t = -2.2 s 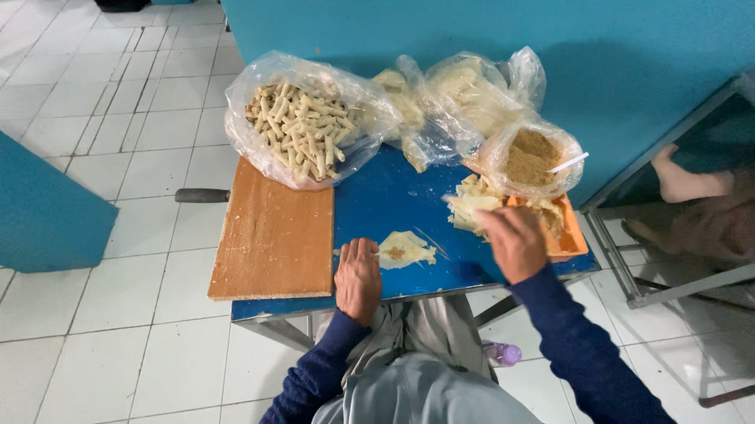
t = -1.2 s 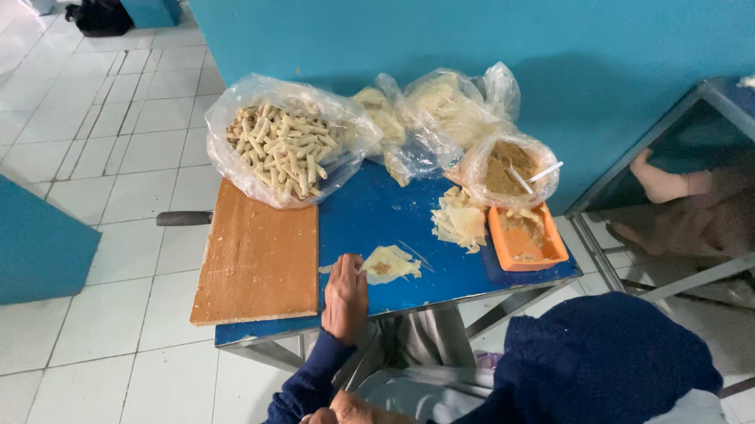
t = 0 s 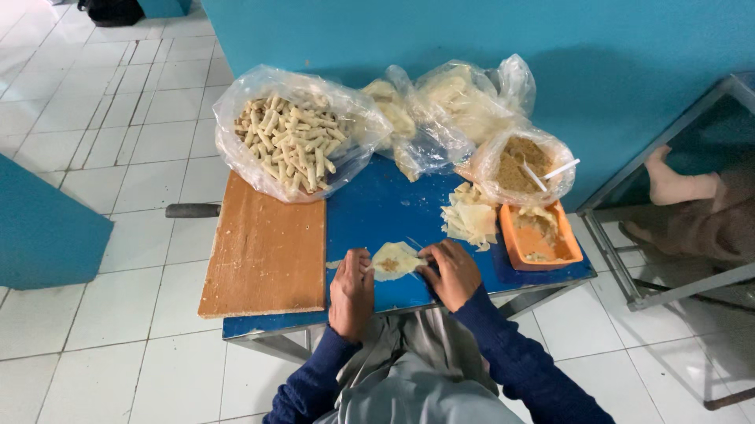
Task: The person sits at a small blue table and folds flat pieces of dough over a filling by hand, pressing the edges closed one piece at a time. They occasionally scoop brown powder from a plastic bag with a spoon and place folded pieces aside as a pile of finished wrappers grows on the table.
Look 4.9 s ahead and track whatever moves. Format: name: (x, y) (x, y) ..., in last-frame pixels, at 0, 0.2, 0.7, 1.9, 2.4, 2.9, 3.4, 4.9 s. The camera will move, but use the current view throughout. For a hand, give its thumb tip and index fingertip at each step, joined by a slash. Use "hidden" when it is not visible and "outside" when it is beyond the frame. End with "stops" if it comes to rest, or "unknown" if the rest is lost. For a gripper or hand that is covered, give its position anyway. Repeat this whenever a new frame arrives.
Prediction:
pale dough wrapper with filling: (395, 260) (395, 260) (395, 257) (394, 255) (391, 252) (390, 241) (401, 224) hidden
left hand: (369, 269)/(367, 256) (371, 269)/(367, 251) (386, 264)/(382, 245) (387, 258)/(385, 255) (386, 258)/(386, 249) (385, 266)/(383, 252) (386, 264)/(381, 252) (381, 255)/(396, 222)
right hand: (420, 267)/(424, 257) (420, 266)/(422, 257) (406, 268)/(402, 258) (398, 258)/(399, 253) (402, 252)/(401, 246) (407, 247)/(393, 234) (411, 225)/(406, 220) (532, 171)/(539, 165)

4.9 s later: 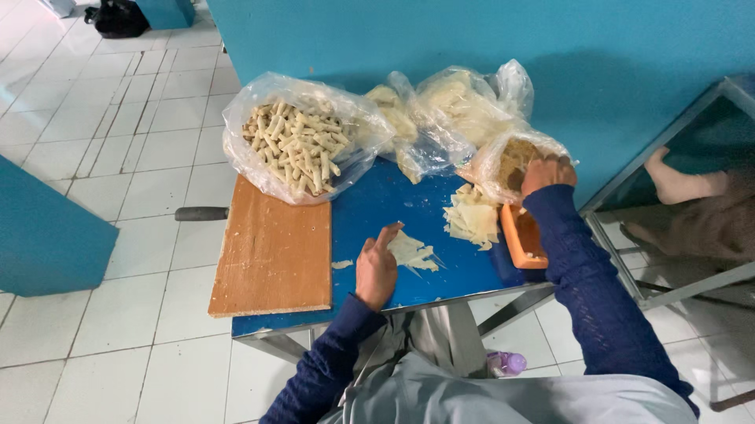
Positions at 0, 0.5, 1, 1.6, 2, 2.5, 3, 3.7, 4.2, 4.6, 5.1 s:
white plastic spoon: hidden (523, 179) (524, 186) (408, 253) (413, 256) (551, 165) (537, 184) stops
left hand: (385, 257)/(399, 225) (378, 258)/(393, 219) (377, 263)/(374, 225) (372, 258)/(370, 228) (384, 256)/(383, 230) (385, 262)/(387, 243) (394, 268)/(392, 247) (401, 267)/(405, 249) (398, 266)/(400, 242) (394, 265)/(400, 248) (399, 271)/(400, 250)
right hand: (532, 174)/(539, 167) (528, 176)/(528, 176) (538, 195)/(538, 190) (425, 257)/(423, 252) (437, 259)/(434, 254) (554, 171)/(552, 162) (420, 254)/(422, 247) (420, 247)/(420, 244) (413, 243)/(406, 237) (424, 251)/(412, 235) (424, 254)/(424, 247)

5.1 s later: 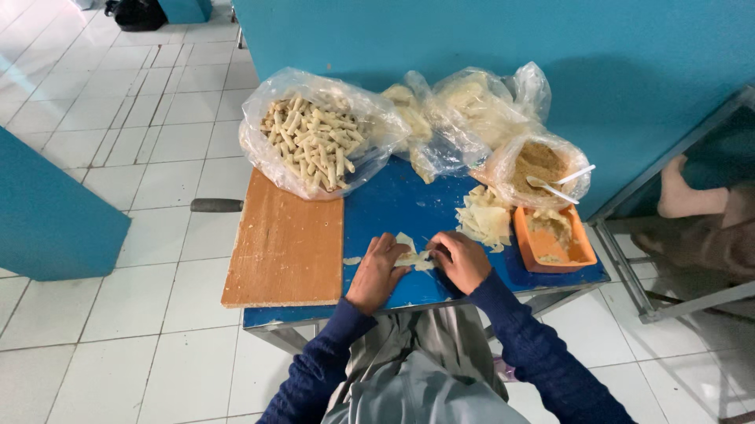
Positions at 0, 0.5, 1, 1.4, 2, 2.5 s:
left hand: (407, 270)/(409, 250) (407, 271)/(409, 245) (404, 266)/(406, 253) (398, 247)/(398, 246) (396, 248)/(397, 245) (402, 258)/(400, 252)
right hand: (433, 254)/(433, 248) (421, 263)/(416, 249) (416, 251)/(416, 247) stops

